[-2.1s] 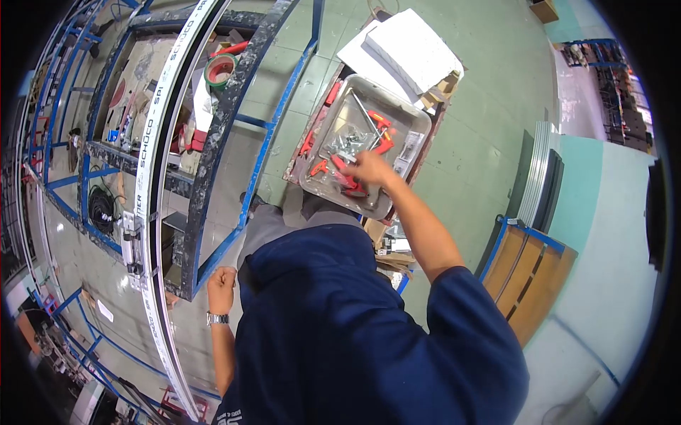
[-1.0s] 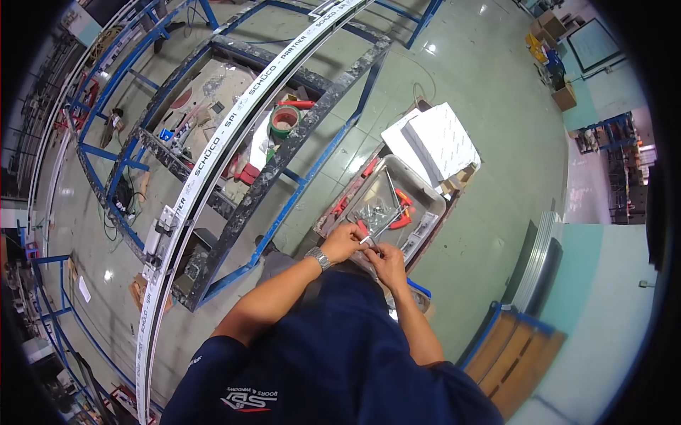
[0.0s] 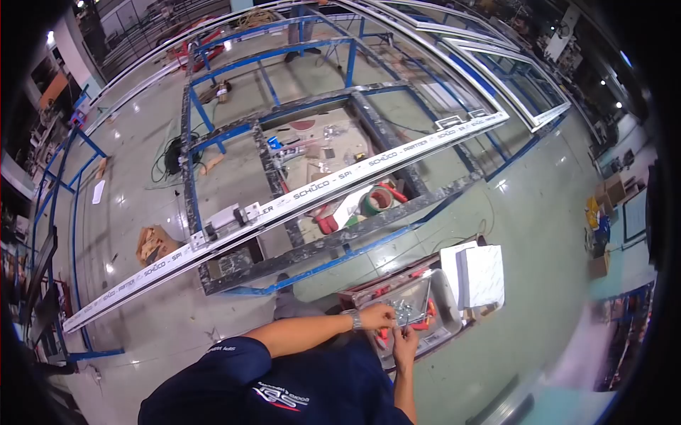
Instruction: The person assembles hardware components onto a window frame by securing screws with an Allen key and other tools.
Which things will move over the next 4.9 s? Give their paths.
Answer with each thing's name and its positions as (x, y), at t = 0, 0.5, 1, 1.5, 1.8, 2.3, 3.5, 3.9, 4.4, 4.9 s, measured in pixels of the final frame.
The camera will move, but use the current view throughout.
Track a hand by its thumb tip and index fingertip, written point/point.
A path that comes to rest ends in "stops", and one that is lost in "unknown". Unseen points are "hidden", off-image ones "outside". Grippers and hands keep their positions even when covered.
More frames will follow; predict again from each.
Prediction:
long silver Allen key: (428, 299) (428, 299) (428, 299) (428, 299) (428, 299) (428, 299) (442, 303) (350, 310) (338, 316) (356, 323)
small clear plastic bag: (397, 323) (399, 325) (406, 326) (408, 336) (462, 343) (464, 329) hidden hidden hidden hidden
small metal screw: hidden hidden hidden hidden hidden hidden hidden (328, 289) (337, 306) (345, 308)
left hand: (397, 328)/(394, 323) (397, 329)/(390, 327) (403, 324)/(404, 320) (393, 320)/(391, 318) (364, 309)/(360, 309) (342, 303)/(341, 301) (302, 279)/(308, 280) (327, 279)/(334, 281) (332, 296)/(336, 299) (342, 303)/(346, 303)
right hand: (397, 328)/(397, 335) (396, 330)/(395, 335) (406, 329)/(404, 333) (414, 334)/(413, 340) (457, 345)/(456, 350) (459, 332)/(459, 336) (432, 301)/(430, 297) (368, 308)/(358, 304) (373, 317)/(366, 311) (390, 315)/(382, 313)

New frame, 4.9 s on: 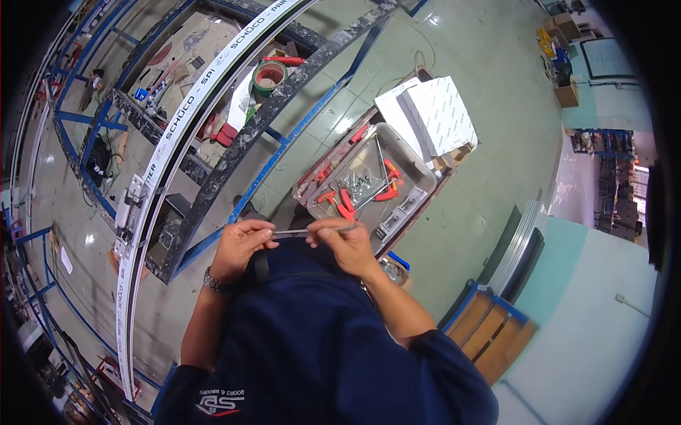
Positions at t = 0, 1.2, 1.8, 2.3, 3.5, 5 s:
long silver Allen key: (306, 231) hidden (163, 229) (166, 231) (165, 209) (157, 215)
small metal screw: (272, 233) hidden (103, 250) (111, 248) hidden hidden
left hand: (265, 230)/(271, 226) (127, 289)/(131, 284) (100, 254)/(103, 248) (107, 249)/(111, 242) (105, 264)/(102, 261) (117, 262)/(118, 262)
right hand: (323, 224)/(313, 224) (183, 101)/(189, 94) (117, 250)/(118, 245) (131, 259)/(136, 258) (130, 229)/(129, 234) (122, 226)/(126, 233)

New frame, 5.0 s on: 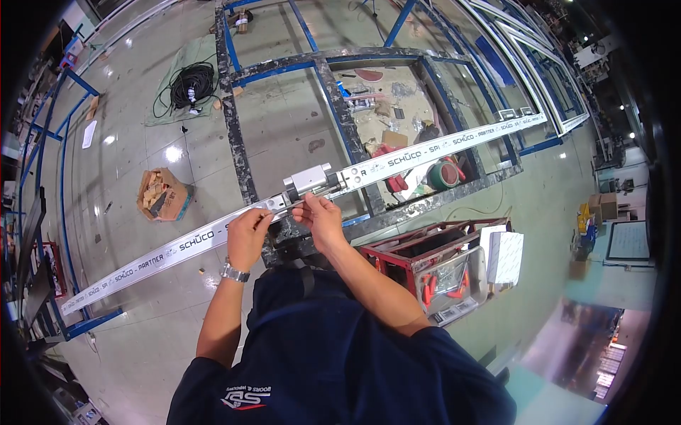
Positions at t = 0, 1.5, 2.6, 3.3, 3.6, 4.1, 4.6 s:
left hand: (272, 217)/(266, 217) (274, 226)/(275, 233) (275, 220)/(269, 212) (275, 225)/(264, 226) (270, 217)/(273, 234) stops

